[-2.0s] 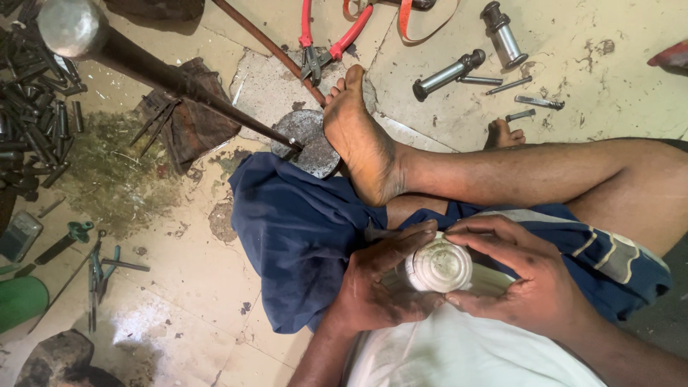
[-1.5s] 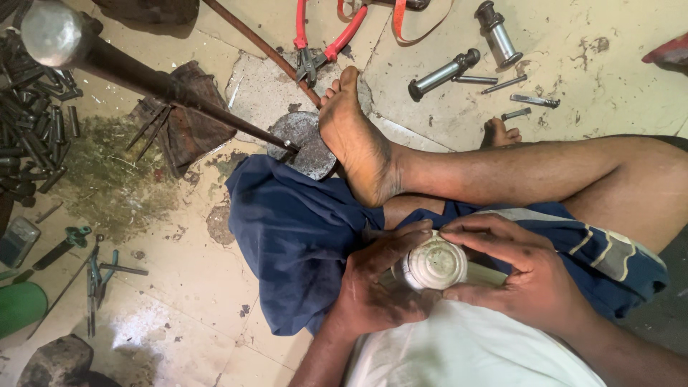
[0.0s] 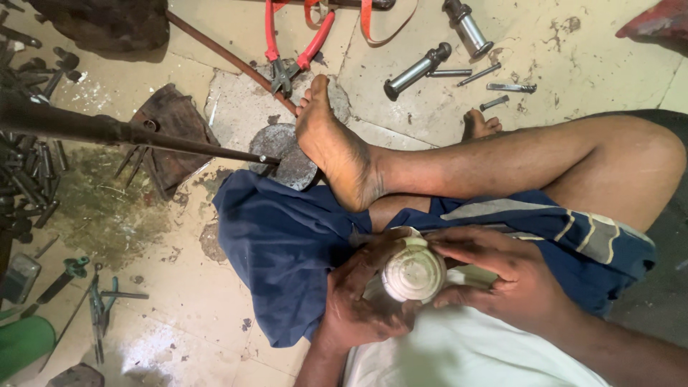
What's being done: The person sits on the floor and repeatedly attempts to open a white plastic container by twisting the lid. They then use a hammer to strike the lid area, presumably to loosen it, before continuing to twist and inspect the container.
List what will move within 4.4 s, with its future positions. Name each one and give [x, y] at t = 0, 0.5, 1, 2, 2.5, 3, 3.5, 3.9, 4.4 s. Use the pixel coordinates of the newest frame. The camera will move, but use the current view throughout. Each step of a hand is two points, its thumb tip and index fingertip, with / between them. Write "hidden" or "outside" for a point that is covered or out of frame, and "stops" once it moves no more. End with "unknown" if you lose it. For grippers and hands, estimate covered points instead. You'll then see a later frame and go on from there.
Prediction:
white container body: [405, 275] [407, 276] [406, 274] [406, 275] [407, 275] [407, 273] [408, 269] [400, 256] [295, 273]
white ridged round lid: [414, 274] [415, 276] [415, 274] [414, 274] [414, 275] [413, 269] [416, 266] [407, 257] [296, 264]
left hand: [418, 290]/[400, 241] [418, 296]/[400, 242] [421, 303]/[392, 236] [437, 296]/[397, 240] [432, 297]/[396, 245] [433, 298]/[395, 237] [431, 304]/[388, 225] [428, 296]/[373, 219] [332, 303]/[243, 227]
right hand: [441, 303]/[434, 247] [444, 303]/[438, 246] [444, 301]/[438, 245] [446, 302]/[436, 245] [445, 302]/[436, 244] [445, 294]/[434, 239] [444, 291]/[439, 238] [443, 281]/[435, 226] [430, 232]/[423, 176]

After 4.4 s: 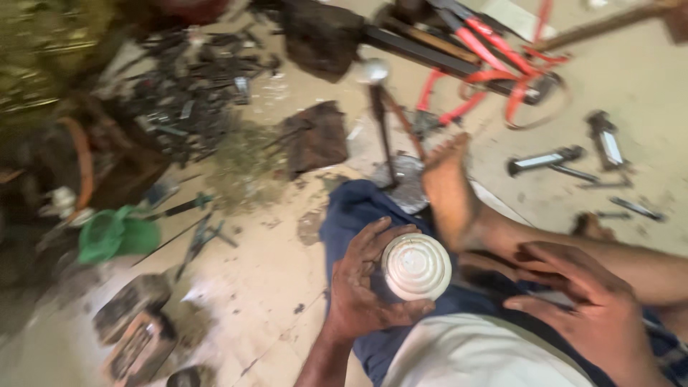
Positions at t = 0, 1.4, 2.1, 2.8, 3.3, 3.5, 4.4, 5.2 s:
white container body: [412, 271] [215, 199] [213, 204] [218, 205] [245, 210] [319, 233] [458, 268] [472, 282]
white ridged round lid: [416, 264] [164, 170] [165, 175] [172, 176] [208, 185] [307, 213] [478, 266] [537, 264]
left hand: [434, 309]/[385, 219] [182, 218]/[121, 123] [180, 221]/[120, 131] [187, 218]/[126, 135] [228, 224]/[161, 147] [329, 251]/[264, 175] [491, 305]/[434, 231] [497, 322]/[459, 248]
right hand: [521, 304]/[532, 251] [436, 170]/[437, 159] [437, 174]/[442, 159] [440, 178]/[444, 161] [436, 179]/[439, 155] [518, 197]/[534, 175] [503, 295]/[505, 244] [542, 286]/[547, 239]

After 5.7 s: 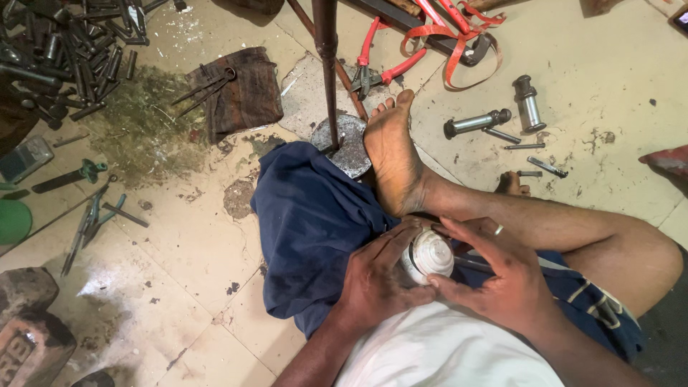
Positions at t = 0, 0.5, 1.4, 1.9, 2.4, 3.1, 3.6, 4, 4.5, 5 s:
white ridged round lid: [433, 255] [433, 256] [427, 244] [433, 253] [431, 258] [419, 255] [421, 256] [416, 255] stops
left hand: [433, 287]/[414, 224] [433, 291]/[416, 227] [426, 283]/[410, 227] [436, 289]/[417, 225] [419, 292]/[421, 228] [413, 276]/[416, 233] [418, 279]/[416, 233] stops
right hand: [433, 281]/[444, 217] [434, 283]/[443, 218] [443, 269]/[438, 238] [438, 281]/[443, 240] [435, 288]/[441, 247] [444, 276]/[436, 238] [444, 278]/[439, 248] [441, 283]/[438, 244] [438, 289]/[437, 246] [437, 290]/[436, 247]

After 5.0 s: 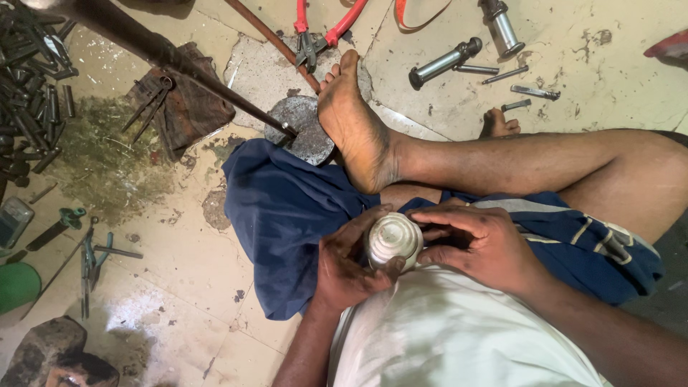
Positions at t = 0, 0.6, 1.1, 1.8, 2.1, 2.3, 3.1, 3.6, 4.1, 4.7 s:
white container body: [392, 248] [393, 250] [394, 249] [394, 249] [394, 248] [395, 249] [397, 269] stops
white ridged round lid: [393, 235] [395, 239] [394, 238] [394, 241] [394, 240] [395, 241] [407, 269] stops
left hand: [402, 257]/[380, 209] [402, 263]/[382, 210] [404, 258]/[381, 209] [404, 271]/[383, 214] [405, 270]/[384, 213] [405, 272]/[386, 215] [419, 298]/[397, 236] stops
right hand: [424, 261]/[413, 218] [427, 264]/[417, 224] [428, 259]/[419, 219] [427, 264]/[416, 225] [426, 264]/[417, 225] [427, 266]/[419, 225] [440, 286]/[434, 248] stops

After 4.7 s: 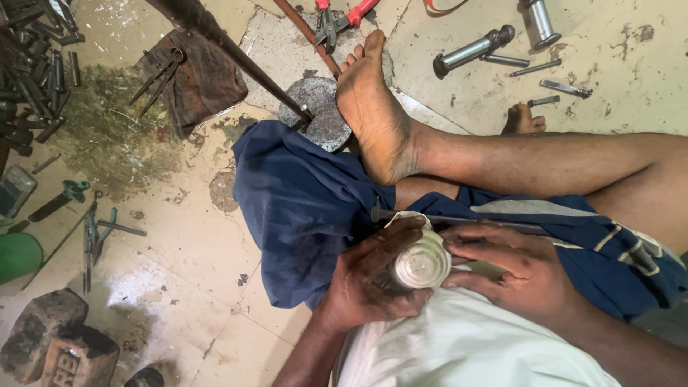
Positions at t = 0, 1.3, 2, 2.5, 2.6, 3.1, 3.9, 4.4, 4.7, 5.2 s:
white container body: [414, 259] [414, 255] [412, 237] [403, 233] [403, 232] [400, 234] [398, 236] [396, 237] [396, 240] [399, 242]
white ridged round lid: [423, 264] [425, 250] [412, 223] [401, 205] [402, 202] [395, 205] [378, 203] [380, 204] [380, 208] [384, 211]
left hand: [429, 292]/[415, 232] [426, 281]/[417, 208] [413, 252]/[409, 198] [399, 227]/[400, 186] [398, 223]/[400, 185] [390, 225]/[394, 191] [371, 211]/[379, 195] [372, 213]/[380, 195] [372, 217]/[380, 196] [358, 218]/[381, 199]
right hand: [451, 285]/[451, 246] [440, 284]/[430, 222] [438, 249]/[429, 207] [436, 231]/[424, 198] [434, 227]/[424, 195] [426, 231]/[416, 201] [456, 186]/[446, 175] [413, 214]/[401, 177] [413, 219]/[383, 197] [431, 223]/[390, 206]

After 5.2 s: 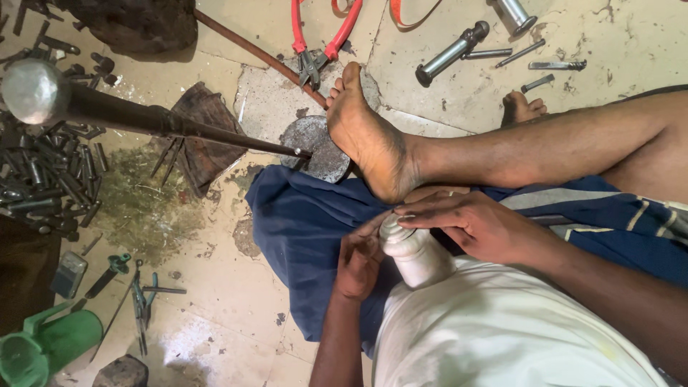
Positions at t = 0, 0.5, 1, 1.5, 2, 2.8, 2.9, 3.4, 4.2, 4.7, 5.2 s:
white container body: [417, 256] [418, 255] [413, 253] [421, 246] [423, 251] [281, 317] [289, 317] [265, 337] [265, 337] hidden hidden
white ridged round lid: [397, 228] [396, 229] [399, 228] [422, 220] [433, 212] [441, 220] [446, 217] [431, 246] [269, 254] [71, 81] [94, 52]
small dark metal hammer: [511, 230] [511, 230] [511, 230] [511, 230] [511, 230] [511, 230] [511, 230] [447, 256] [336, 302] [283, 87] outside
left hand: [372, 240]/[392, 215] [397, 251]/[397, 212] [406, 255]/[396, 207] [443, 262]/[386, 174] [437, 280]/[392, 185] [298, 314]/[241, 283] [307, 316]/[251, 285] [339, 315]/[300, 261] [300, 267]/[244, 233] [141, 128]/outside [149, 101]/outside
right hand: [446, 230]/[399, 223] [440, 235]/[403, 222] [423, 263]/[398, 216] [442, 237]/[431, 204] [465, 221]/[442, 197] [479, 229]/[437, 197] [481, 222]/[442, 199] [426, 234]/[413, 241] [250, 84]/[228, 109] [275, 52]/[245, 79] [263, 46]/[247, 75]

